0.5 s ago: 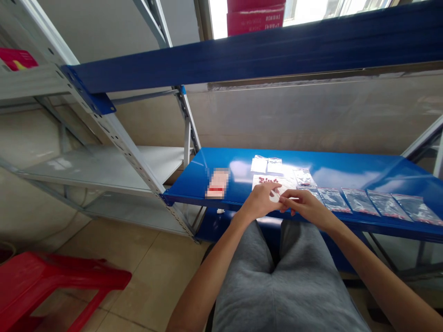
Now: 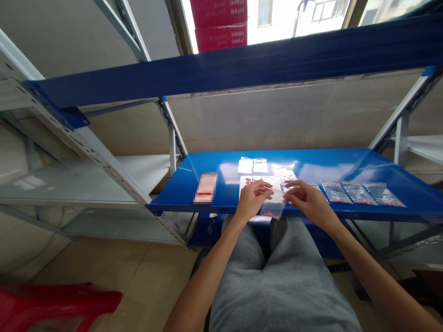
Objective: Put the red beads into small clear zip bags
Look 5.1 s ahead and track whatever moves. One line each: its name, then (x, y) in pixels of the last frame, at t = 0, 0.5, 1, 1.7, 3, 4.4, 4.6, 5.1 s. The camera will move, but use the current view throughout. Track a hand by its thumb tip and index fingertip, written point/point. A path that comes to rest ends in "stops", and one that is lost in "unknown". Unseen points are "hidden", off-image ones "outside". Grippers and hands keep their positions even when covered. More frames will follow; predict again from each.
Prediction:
small clear zip bag: (273, 204) (282, 202) (280, 204) (287, 205) (275, 208) (302, 189) (315, 167) (313, 168)
left hand: (273, 191)/(272, 188) (274, 191)/(272, 192) (273, 194)/(274, 196) (275, 188)/(277, 192) (276, 196)/(276, 196) (285, 183)/(285, 180) (299, 172)/(296, 163) (307, 176)/(301, 170)
right hand: (283, 195)/(284, 190) (287, 192)/(288, 195) (284, 193)/(288, 198) (279, 189)/(279, 194) (277, 194)/(277, 199) (295, 188)/(296, 189) (309, 168)/(310, 169) (308, 168)/(309, 165)

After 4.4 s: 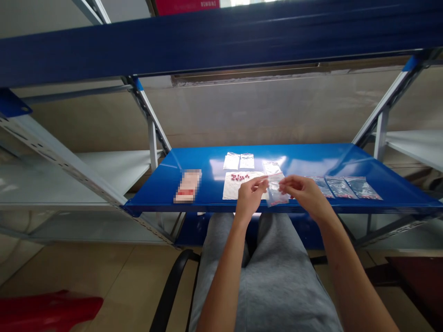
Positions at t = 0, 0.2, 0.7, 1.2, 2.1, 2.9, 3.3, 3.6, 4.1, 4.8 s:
small clear zip bag: (276, 190) (291, 165) (293, 167) (293, 169) (285, 170) stops
small clear zip bag: (246, 161) (246, 161) (246, 161) (246, 161) (250, 162) (235, 166) (237, 179) (236, 182) (232, 185) (234, 190)
left hand: (268, 181)/(269, 177) (284, 168)/(282, 159) (293, 172)/(287, 166) (293, 179)/(287, 172) (249, 164)/(248, 164) (247, 172)/(239, 154) (242, 184)/(236, 164) (242, 185)/(235, 166) (242, 186)/(236, 172) (245, 196)/(236, 181)
right hand: (278, 185)/(279, 186) (294, 164)/(295, 165) (294, 164)/(295, 161) (293, 172)/(291, 169) (251, 160)/(251, 158) (239, 171)/(245, 171) (237, 183)/(245, 183) (237, 184)/(241, 186) (235, 183)/(236, 189) (250, 177)/(252, 176)

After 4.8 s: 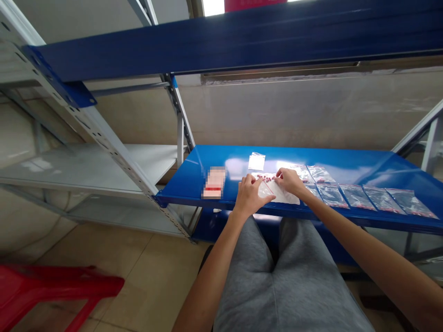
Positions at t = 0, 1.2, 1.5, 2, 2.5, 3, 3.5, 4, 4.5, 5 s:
small clear zip bag: (263, 189) (260, 187) (260, 187) (263, 188) (261, 188) (262, 187) (262, 188) (260, 187) (264, 189) (268, 198)
left hand: (274, 197)/(263, 181) (273, 193)/(264, 175) (271, 193)/(265, 176) (274, 195)/(267, 177) (272, 193)/(265, 176) (273, 194)/(266, 177) (273, 194)/(266, 178) (270, 193)/(264, 178) (274, 194)/(268, 179) (271, 183)/(272, 182)
right hand: (276, 178)/(277, 177) (278, 176)/(274, 176) (275, 177)/(273, 177) (266, 180)/(267, 184) (276, 177)/(273, 177) (267, 182)/(268, 185) (273, 179)/(273, 179) (273, 178)/(272, 179) (265, 186)/(264, 191) (278, 188)/(279, 193)

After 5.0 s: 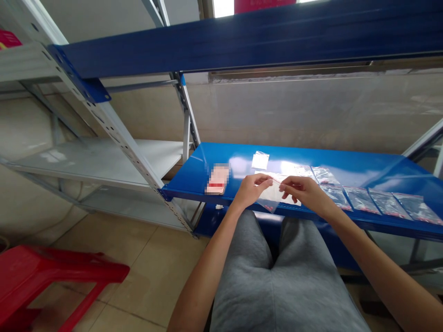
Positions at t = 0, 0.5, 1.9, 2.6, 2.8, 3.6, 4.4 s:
small clear zip bag: (270, 196) (272, 188) (265, 185) (262, 185) (262, 186) (271, 196) (285, 199)
left hand: (274, 181)/(275, 181) (286, 197)/(276, 176) (272, 191)/(267, 177) (270, 190)/(264, 177) (270, 191)/(265, 176) (276, 185)/(277, 184) (276, 186)/(276, 188)
right hand: (280, 186)/(281, 191) (277, 184)/(278, 190) (269, 178)/(269, 180) (273, 178)/(271, 179) (271, 175)/(272, 178) (281, 190)/(282, 192) (293, 187)/(291, 193)

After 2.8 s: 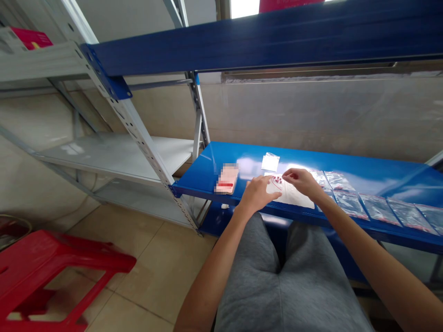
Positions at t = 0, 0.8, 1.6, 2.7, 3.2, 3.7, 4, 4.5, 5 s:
small clear zip bag: (273, 187) (285, 199) (303, 203) (308, 205) (306, 206) (305, 207) (308, 207) (312, 205) (327, 200)
left hand: (281, 193)/(275, 178) (288, 188)/(289, 186) (288, 189)/(287, 191) (299, 191)/(297, 193) (300, 191)/(297, 193) (302, 193)/(299, 195) (302, 193)/(301, 196) (305, 194)/(303, 190) (314, 192)/(315, 189)
right hand: (282, 177)/(282, 180) (293, 193)/(294, 195) (307, 191)/(304, 196) (309, 193)/(311, 201) (306, 193)/(303, 199) (303, 196)/(301, 199) (305, 195)/(304, 200) (315, 196)/(311, 200) (328, 200)/(324, 198)

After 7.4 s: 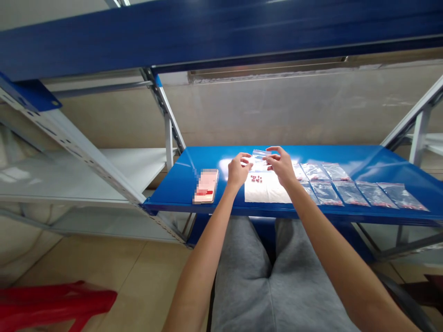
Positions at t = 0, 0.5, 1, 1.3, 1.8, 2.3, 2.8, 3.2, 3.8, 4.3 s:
small clear zip bag: (260, 161) (259, 188) (254, 196) (250, 198) (257, 192) (250, 188) (249, 189) (250, 189) (248, 189) (246, 188)
left hand: (252, 164)/(252, 158) (252, 189)/(258, 179) (249, 190)/(253, 180) (246, 192)/(250, 183) (263, 202)/(259, 183) (258, 196)/(252, 181) (256, 199)/(251, 184) (258, 197)/(253, 182) stops
right hand: (264, 158)/(265, 152) (267, 192)/(273, 186) (263, 194)/(273, 195) (261, 197)/(264, 198) (260, 195)/(261, 198) (266, 182)/(265, 183) (264, 180)/(262, 181) (249, 185)/(250, 189) (263, 177)/(261, 179) (246, 186)/(248, 188)

